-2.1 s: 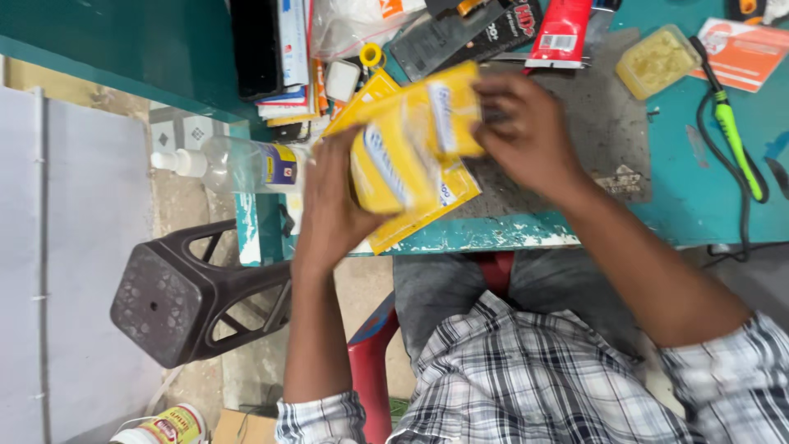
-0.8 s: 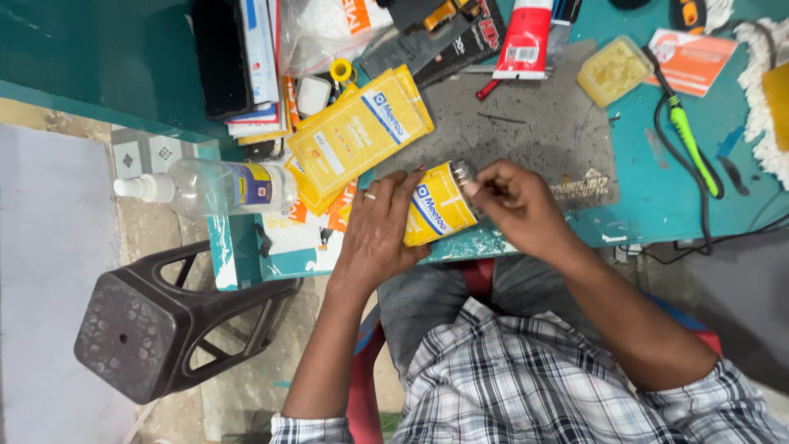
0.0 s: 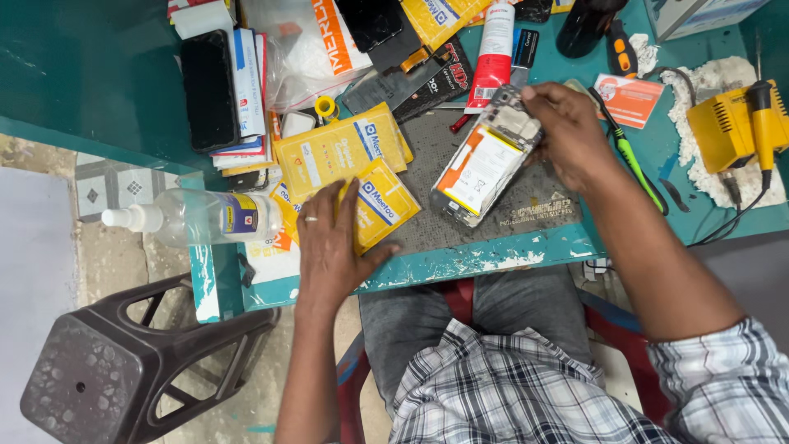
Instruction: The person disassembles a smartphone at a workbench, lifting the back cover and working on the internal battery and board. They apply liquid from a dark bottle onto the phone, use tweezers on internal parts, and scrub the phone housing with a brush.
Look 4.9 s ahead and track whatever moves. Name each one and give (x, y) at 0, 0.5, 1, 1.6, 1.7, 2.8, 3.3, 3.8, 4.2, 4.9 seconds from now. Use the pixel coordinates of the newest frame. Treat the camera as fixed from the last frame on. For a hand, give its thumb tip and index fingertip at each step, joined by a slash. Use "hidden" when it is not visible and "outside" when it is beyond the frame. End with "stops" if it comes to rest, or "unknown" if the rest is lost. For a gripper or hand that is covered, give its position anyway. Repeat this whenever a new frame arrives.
opened smartphone with exposed battery: (488, 160) (443, 215) (430, 210) (449, 220) (448, 222) (463, 262) (468, 288) (474, 286) stops
yellow Meetoo packet: (367, 210) (350, 223) stops
left hand: (394, 250)/(351, 181) (459, 230)/(447, 196) (447, 224)/(432, 200) (449, 224)/(415, 194) (450, 226)/(416, 196) (454, 234)/(411, 213) (446, 244)/(446, 224) (457, 253)/(459, 235) (465, 253)/(464, 231) (452, 251)/(456, 231)
right hand: (527, 94)/(517, 102) (480, 125)/(449, 142) (472, 247)/(474, 210) (482, 226)/(484, 198) (484, 224)/(484, 200) (486, 239)/(487, 222) (476, 255)/(480, 245) (479, 257)/(486, 245) stops

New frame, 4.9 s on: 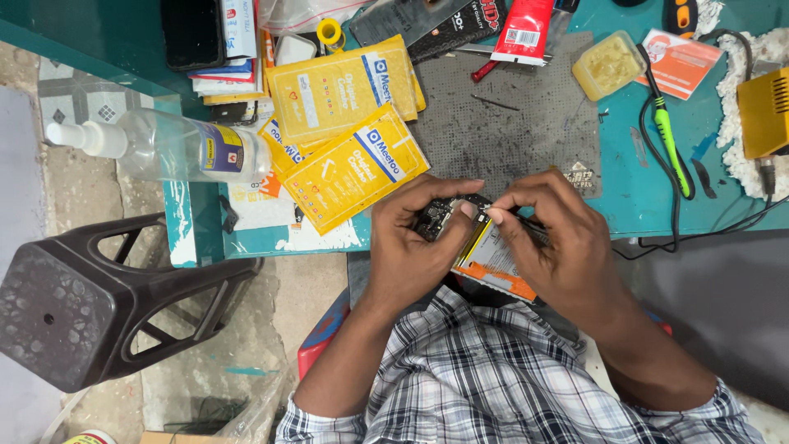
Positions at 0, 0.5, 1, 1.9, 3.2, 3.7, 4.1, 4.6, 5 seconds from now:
opened smartphone with exposed battery: (487, 244) (489, 247) (492, 236) (512, 163) (517, 178) (477, 218) (490, 236) (494, 244) (502, 260)
left hand: (467, 208)/(476, 186) (477, 212)/(476, 186) (479, 192)/(473, 169) (500, 135)/(497, 119) (494, 138)/(491, 125) (446, 174)/(435, 153) (457, 182)/(449, 160) (473, 194)/(464, 171) (490, 215)/(486, 189)
right hand: (495, 217)/(506, 204) (493, 217)/(502, 204) (490, 194)/(486, 182) (529, 136)/(524, 129) (528, 137)/(517, 136) (567, 220)/(543, 207) (566, 242)/(559, 219) (548, 232)/(551, 221) (523, 235)/(525, 228)

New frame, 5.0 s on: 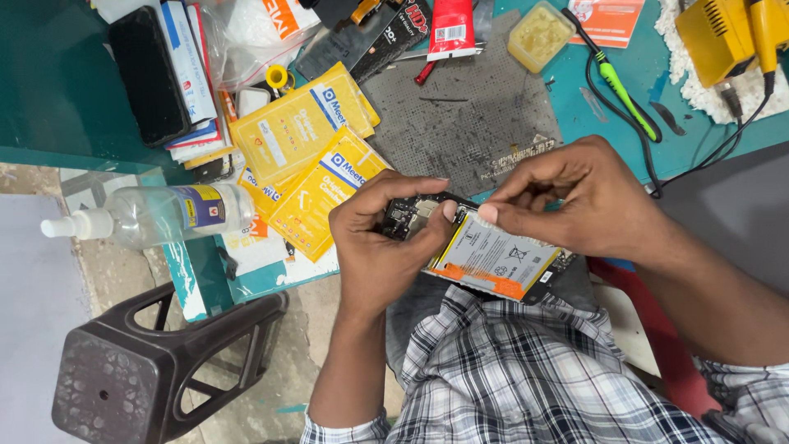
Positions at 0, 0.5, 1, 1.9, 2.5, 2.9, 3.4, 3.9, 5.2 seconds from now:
opened smartphone with exposed battery: (476, 248) (477, 249) (478, 248) (450, 231) (460, 243) (474, 257) (474, 250) (461, 236) (456, 201)
left hand: (451, 207)/(439, 183) (455, 204)/(441, 185) (460, 201)/(451, 179) (429, 185)/(417, 160) (442, 196)/(434, 164) (452, 209)/(455, 176) (451, 199)/(442, 169) (426, 186)/(409, 157) (419, 201)/(379, 124)
right hand: (492, 219)/(494, 211) (484, 207)/(494, 210) (491, 216)/(486, 202) (532, 251)/(502, 222) (526, 249)/(499, 219) (498, 231)/(487, 212) (486, 207)/(480, 203) (559, 247)/(522, 210) (518, 205)/(495, 189)

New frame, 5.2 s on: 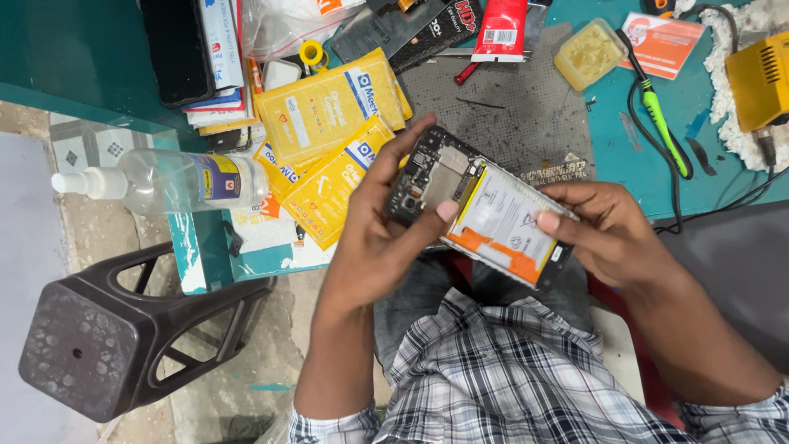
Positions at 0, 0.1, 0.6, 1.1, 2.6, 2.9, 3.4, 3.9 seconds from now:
opened smartphone with exposed battery: (483, 210) (490, 208) (502, 223) (506, 219) (515, 227) (508, 211) (503, 220) (506, 214)
left hand: (451, 206)/(422, 124) (456, 207)/(426, 123) (490, 246)/(447, 141) (498, 245)/(453, 139) (494, 252)/(484, 165) (466, 215)/(431, 141) (461, 191)/(441, 143) (461, 185)/(443, 150)
right hand: (541, 222)/(519, 202) (540, 208)/(526, 176) (520, 204)/(526, 188) (524, 218)/(523, 191) (531, 206)/(525, 180) (578, 223)/(561, 162) (571, 241)/(558, 190) (560, 232)/(551, 183)

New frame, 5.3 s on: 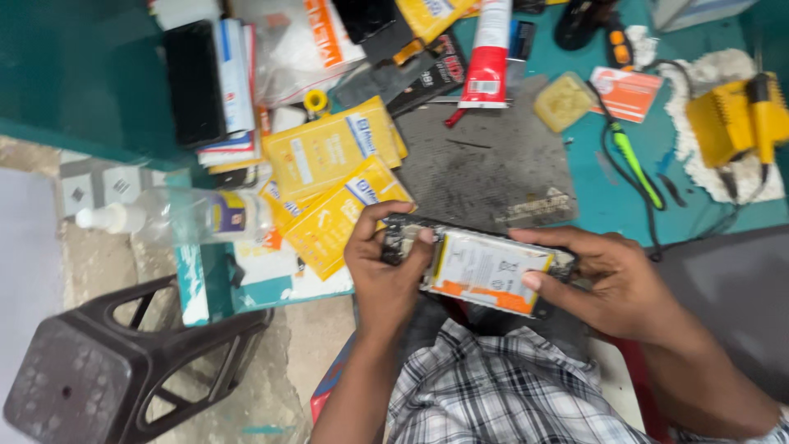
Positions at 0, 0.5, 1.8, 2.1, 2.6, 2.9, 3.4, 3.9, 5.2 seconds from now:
opened smartphone with exposed battery: (476, 265) (465, 274) (471, 201) (456, 206) (448, 213) (449, 213) (454, 212) (458, 224) (450, 212)
left hand: (428, 232)/(409, 209) (414, 237)/(393, 212) (475, 256)/(407, 160) (487, 271)/(440, 149) (467, 286)/(451, 165) (471, 282)/(437, 153) (477, 287)/(434, 147) (430, 180)/(439, 181) (476, 277)/(439, 145)
right hand: (536, 281)/(519, 236) (558, 289)/(520, 241) (498, 252)/(505, 208) (471, 257)/(475, 211) (461, 273)/(465, 234) (463, 275)/(464, 233) (470, 269)/(473, 230) (511, 276)/(505, 241) (466, 261)/(466, 217)

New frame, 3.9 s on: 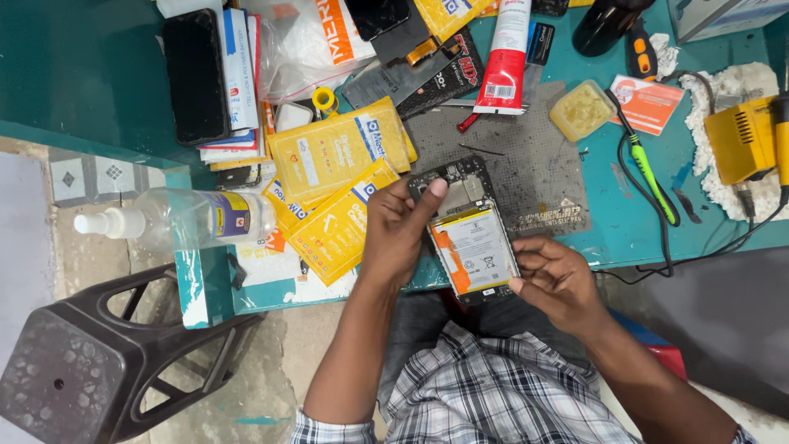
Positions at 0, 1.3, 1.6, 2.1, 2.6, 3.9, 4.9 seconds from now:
opened smartphone with exposed battery: (466, 231) (458, 218) (457, 217) (456, 212) (455, 215) (472, 217) (445, 216)
dark brown bottle: (608, 23) (608, 23) (608, 23) (608, 23) (608, 23) (573, 7) (610, 101)
left hand: (440, 187)/(449, 187) (482, 285)/(451, 151) (484, 276)/(470, 184) (477, 271)/(461, 194) (476, 275)/(462, 197) (504, 280)/(467, 205) (481, 272)/(433, 195)
right hand: (516, 284)/(511, 248) (472, 268)/(473, 223) (472, 269)/(471, 219) (473, 265)/(469, 216) (472, 271)/(470, 221) (587, 11)/outside (562, 95)/(643, 36)

